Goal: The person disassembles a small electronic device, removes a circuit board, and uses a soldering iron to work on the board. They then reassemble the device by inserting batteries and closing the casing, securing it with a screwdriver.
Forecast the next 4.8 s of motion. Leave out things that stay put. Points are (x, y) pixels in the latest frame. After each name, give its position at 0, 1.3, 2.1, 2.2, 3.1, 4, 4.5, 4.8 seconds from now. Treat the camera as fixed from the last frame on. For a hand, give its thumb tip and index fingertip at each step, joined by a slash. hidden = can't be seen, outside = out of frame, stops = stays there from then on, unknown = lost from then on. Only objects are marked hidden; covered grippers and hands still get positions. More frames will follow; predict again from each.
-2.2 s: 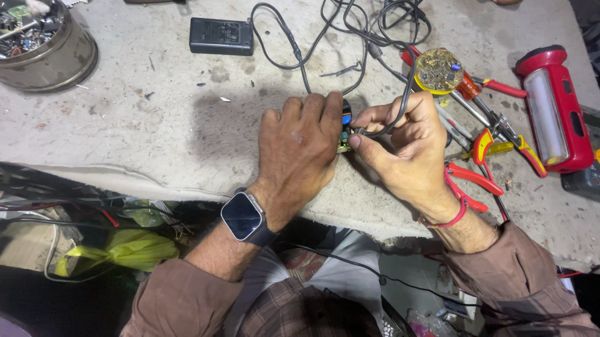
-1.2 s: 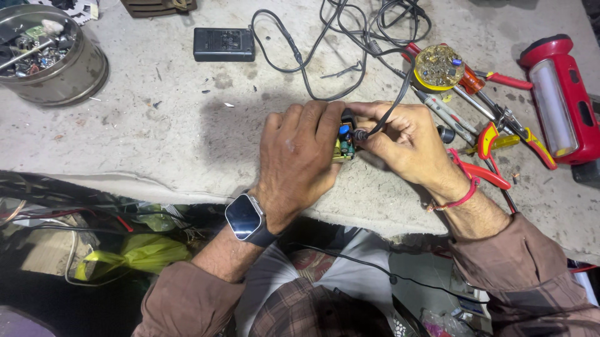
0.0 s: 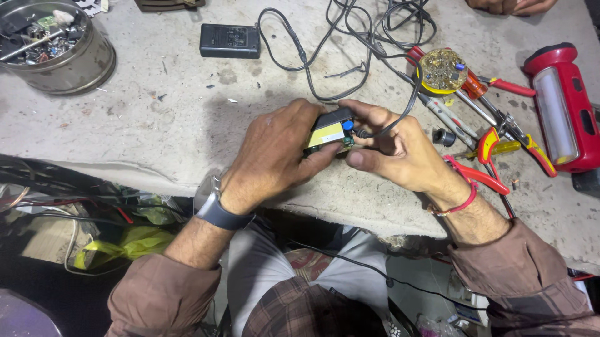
power adapter body with circuit board: (328, 134) (317, 141) (318, 131) (314, 135) (341, 121) (344, 113) (339, 121) (324, 127)
black adapter cable: (410, 105) (391, 105) (375, 90) (372, 88) (407, 87) (427, 104) (425, 109) (411, 97)
left hand: (336, 148)/(321, 117) (320, 159)/(324, 115) (325, 139)/(317, 101) (325, 130)/(314, 89) (329, 145)/(306, 86) (336, 117)/(321, 88) (336, 132)/(324, 105) (319, 129)/(313, 108)
right hand: (351, 157)/(344, 109) (331, 153)/(333, 107) (339, 138)/(331, 114) (343, 131)/(334, 109) (359, 117)/(345, 100) (362, 117)/(348, 94) (354, 130)/(348, 104) (355, 150)/(346, 113)

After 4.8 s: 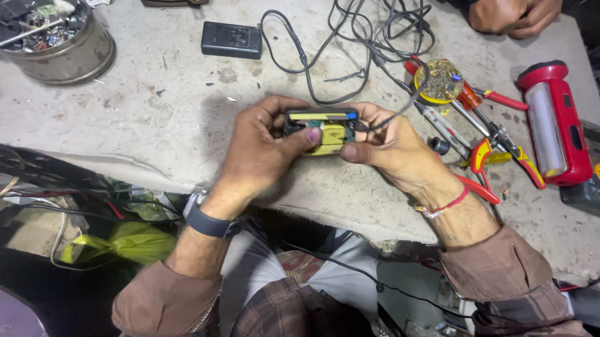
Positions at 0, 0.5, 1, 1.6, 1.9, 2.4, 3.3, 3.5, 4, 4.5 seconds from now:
power adapter body with circuit board: (322, 131) (291, 134) (300, 138) (305, 149) (305, 145) (306, 139) (310, 146) (314, 154) (321, 151) (314, 147)
black adapter cable: (408, 106) (335, 115) (371, 98) (363, 93) (371, 95) (376, 96) (362, 95) (358, 94) (388, 88) (382, 92)
left hand: (317, 132)/(311, 111) (283, 130)/(286, 115) (308, 165)/(311, 113) (322, 177)/(317, 122) (325, 137)/(324, 110) (311, 159)/(319, 111) (323, 167)/(309, 120) (322, 164)/(317, 121) (325, 162)/(333, 74) (327, 180)/(319, 71)
right hand: (351, 155)/(344, 118) (349, 122)/(344, 98) (344, 143)/(333, 130) (322, 141)/(327, 124) (335, 128)/(342, 123) (345, 136)/(345, 134) (334, 132)/(335, 120) (346, 115)/(332, 125) (338, 134)/(334, 123) (332, 135)/(331, 123)

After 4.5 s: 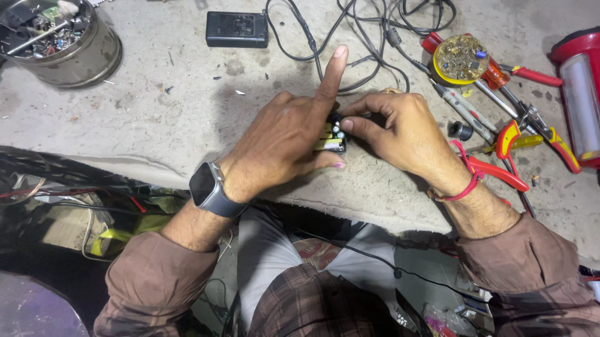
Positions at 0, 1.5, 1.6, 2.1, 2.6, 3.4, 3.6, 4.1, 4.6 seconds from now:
black adapter cable: (401, 75) (395, 84) (396, 84) (397, 87) (402, 96) (399, 87) (396, 85) (404, 96) (400, 100)
left hand: (343, 171)/(332, 58) (346, 171)/(340, 122) (346, 172)/(339, 120) (341, 171)/(339, 103) (343, 172)/(344, 89) (335, 170)/(339, 94) stops
right hand: (347, 123)/(346, 111) (364, 137)/(358, 127) (361, 140)/(353, 131) (355, 138)/(349, 132) (352, 141)/(351, 131) (356, 143)/(350, 132) (351, 138)/(343, 136) (355, 145)/(349, 138) (365, 152)/(354, 140)

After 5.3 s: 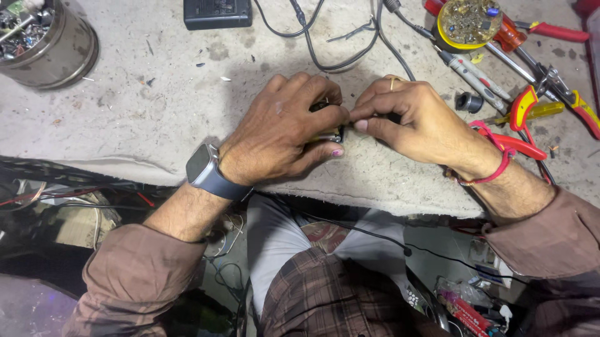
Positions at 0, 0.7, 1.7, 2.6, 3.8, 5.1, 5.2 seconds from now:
power adapter body with circuit board: (325, 134) (323, 133) (327, 128) (308, 121) (302, 134) (302, 97) (304, 94)
black plastic adapter cover: (217, 12) (217, 12) hidden (352, 75) (316, 108) (322, 86) (325, 84)
black adapter cable: (401, 61) (405, 65) (321, 35) stops
left hand: (346, 159)/(342, 121) (340, 152)/(333, 122) (329, 146)/(342, 116) (318, 146)/(275, 58) (305, 145)/(245, 51) (318, 146)/(254, 32) (333, 139)/(263, 24)
right hand: (360, 129)/(352, 120) (353, 124)/(367, 104) unknown

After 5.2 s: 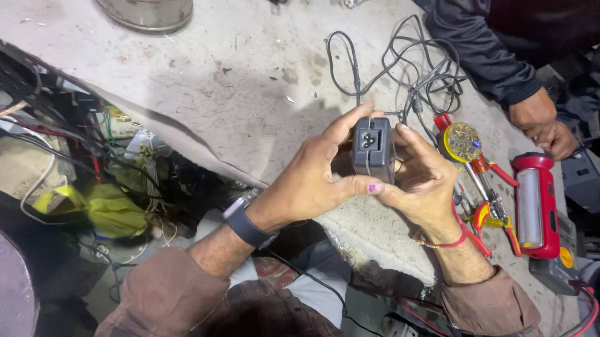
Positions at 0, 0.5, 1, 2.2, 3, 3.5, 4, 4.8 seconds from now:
power adapter body with circuit board: (363, 150) (361, 159) (361, 157) (360, 158) (363, 162) (365, 163) (364, 162) (359, 162)
left hand: (382, 192)/(370, 94) (376, 194)/(367, 113) (377, 193)/(368, 114) (377, 196)/(371, 113) (380, 198)/(379, 122) (379, 202)/(380, 127) (384, 195)/(377, 128) (383, 185)/(371, 120)
right hand: (373, 185)/(398, 127) (364, 195)/(382, 138) (366, 198)/(383, 131) (367, 203)/(382, 142) (384, 190)/(387, 130) (376, 195)/(383, 138) (373, 199)/(380, 139) (366, 197)/(374, 139)

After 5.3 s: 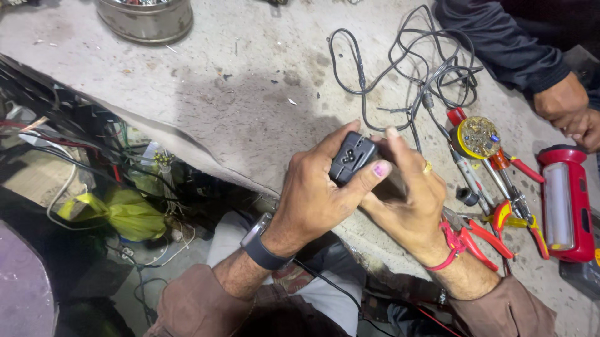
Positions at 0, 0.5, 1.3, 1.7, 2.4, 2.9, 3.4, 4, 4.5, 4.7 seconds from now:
power adapter body with circuit board: (347, 157) (353, 174) (331, 163) (340, 167) (336, 170) (330, 171) (328, 167) (346, 139) (349, 132) (360, 117)
black plastic adapter cover: (362, 161) (358, 157) (339, 146) (347, 152) (345, 155) (337, 157) (334, 152) (348, 134) (350, 129) (358, 125)
black adapter cable: (412, 126) (412, 126) (439, 141) (452, 156) (459, 168) (463, 166) (466, 158) stops
left hand: (381, 170)/(354, 124) (348, 176)/(326, 133) (311, 139)/(344, 123) (352, 183)/(359, 131) (346, 188)/(359, 134) (331, 184)/(351, 130) (337, 186)/(339, 124) (336, 160)/(349, 110) (350, 151)/(350, 126) (358, 149)/(364, 118)
right hand: (353, 183)/(386, 135) (354, 180)/(355, 146) (354, 165)/(357, 148) (350, 159)/(355, 156) (344, 165)/(353, 165) (345, 172)/(350, 161) (326, 172)/(334, 132) (353, 154)/(352, 124) (374, 138)/(356, 118) (367, 141)/(359, 114)

